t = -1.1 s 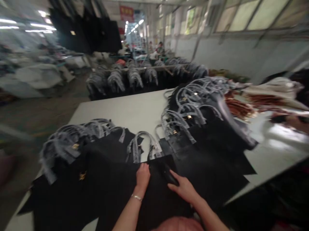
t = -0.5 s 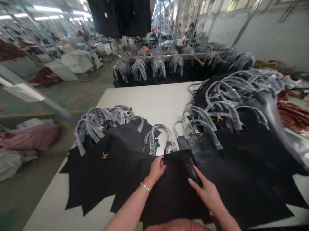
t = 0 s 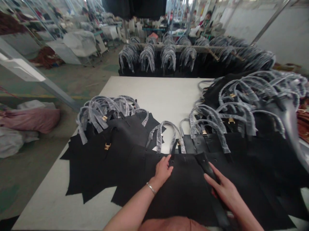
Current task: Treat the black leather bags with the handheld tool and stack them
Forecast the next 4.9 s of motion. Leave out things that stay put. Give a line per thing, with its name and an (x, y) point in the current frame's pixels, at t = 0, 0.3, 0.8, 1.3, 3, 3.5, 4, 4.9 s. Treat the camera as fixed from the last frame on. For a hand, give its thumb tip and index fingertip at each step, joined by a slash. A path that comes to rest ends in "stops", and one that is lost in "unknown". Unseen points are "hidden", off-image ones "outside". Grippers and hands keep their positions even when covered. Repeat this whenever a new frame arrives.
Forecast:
black handheld tool with hose: (208, 169) (185, 171) (182, 171) (182, 168) (194, 169) (172, 175) (186, 166) (197, 161)
left hand: (171, 168)/(171, 156) (171, 171)/(169, 155) (170, 171)/(168, 160) (172, 184)/(177, 183) (181, 161)/(181, 152) (187, 170)/(184, 157) (178, 151)/(178, 146) (186, 158)/(190, 152)
right hand: (205, 174)/(208, 165) (184, 176)/(183, 166) (180, 173)/(180, 164) (180, 173)/(180, 163) (194, 178)/(198, 166) (169, 177)/(168, 168) (187, 175)/(189, 162) (200, 167)/(199, 156)

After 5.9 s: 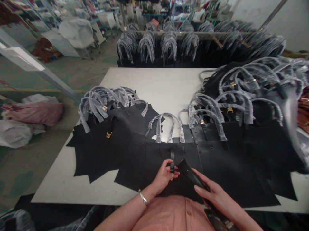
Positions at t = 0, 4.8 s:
black leather bag with wrapped handle: (170, 171) (122, 89)
stack of black leather bags: (108, 137) (122, 85)
left hand: (178, 175)/(173, 163) (118, 100)/(122, 95)

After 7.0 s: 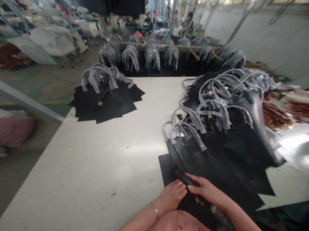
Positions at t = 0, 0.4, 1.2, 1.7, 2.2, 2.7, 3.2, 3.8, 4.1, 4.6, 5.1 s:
black handheld tool with hose: (183, 178) (183, 172) (208, 175) (225, 174) (221, 161) (221, 154) (247, 187) outside (254, 209) (227, 171) (223, 165)
left hand: (184, 196)/(187, 192) (182, 195)/(186, 191) (191, 195)/(196, 185) (182, 183)/(189, 179) (191, 182)/(197, 173) (190, 181)/(197, 172) (186, 178)/(195, 171) (190, 179)/(195, 171) (191, 189)/(199, 182) (189, 204)/(200, 197) (192, 206)/(199, 195)
right hand: (186, 184)/(183, 172) (183, 174)/(182, 164) (206, 176)/(204, 169) (225, 176)/(226, 169) (220, 159)/(220, 154) (219, 153)/(219, 149) (249, 191)/(247, 182) outside (257, 220)/(251, 205) (226, 172)/(223, 165) (225, 170)/(224, 162)

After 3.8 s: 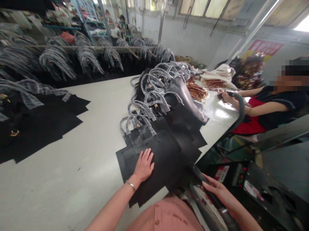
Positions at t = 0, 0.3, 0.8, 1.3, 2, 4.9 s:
black handheld tool with hose: (200, 175) (191, 160) (173, 143) (170, 140) (173, 143) (165, 167)
left hand: (152, 164)/(154, 155) (155, 172)/(160, 163) (155, 186)/(161, 174) (158, 185)/(161, 173) (158, 186)/(161, 173) unknown
right hand: (201, 181)/(199, 173) (191, 166)/(191, 158) (172, 144)/(172, 140) (170, 143)/(171, 137) (172, 143)/(172, 141) (166, 183)/(164, 163)

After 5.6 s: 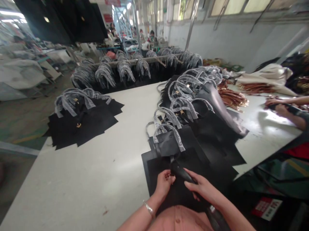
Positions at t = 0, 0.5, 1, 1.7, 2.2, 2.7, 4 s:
black handheld tool with hose: (182, 174) (186, 170) (165, 170) (163, 166) (179, 157) (221, 167) (177, 150)
black leather bag with wrapped handle: (171, 178) (171, 179) (169, 177) (168, 178) (169, 183) (142, 188) (156, 177)
left hand: (176, 177)/(175, 174) (149, 168)/(147, 162) (153, 166)/(152, 164) (155, 167)/(155, 162) (150, 165)/(150, 160) (147, 141)/(147, 134) (167, 170)/(167, 163)
right hand: (187, 184)/(184, 171) (189, 178)/(189, 167) (168, 180)/(166, 166) (166, 174)/(166, 161) (180, 167)/(180, 155) (219, 172)/(220, 163) (175, 152)/(176, 147)

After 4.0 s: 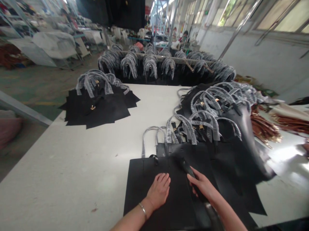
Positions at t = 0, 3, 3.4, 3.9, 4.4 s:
black handheld tool with hose: (188, 170) (151, 173) outside outside (238, 225)
black leather bag with wrapped handle: (157, 191) (157, 191) (156, 191) (138, 191) (101, 178)
left hand: (169, 188)/(172, 179) (167, 187)/(169, 179) (166, 171)/(164, 161) (148, 160)/(144, 156) (182, 194)/(188, 186)
right hand: (186, 173)/(187, 166) (153, 186)/(154, 168) outside outside (236, 223)/(233, 213)

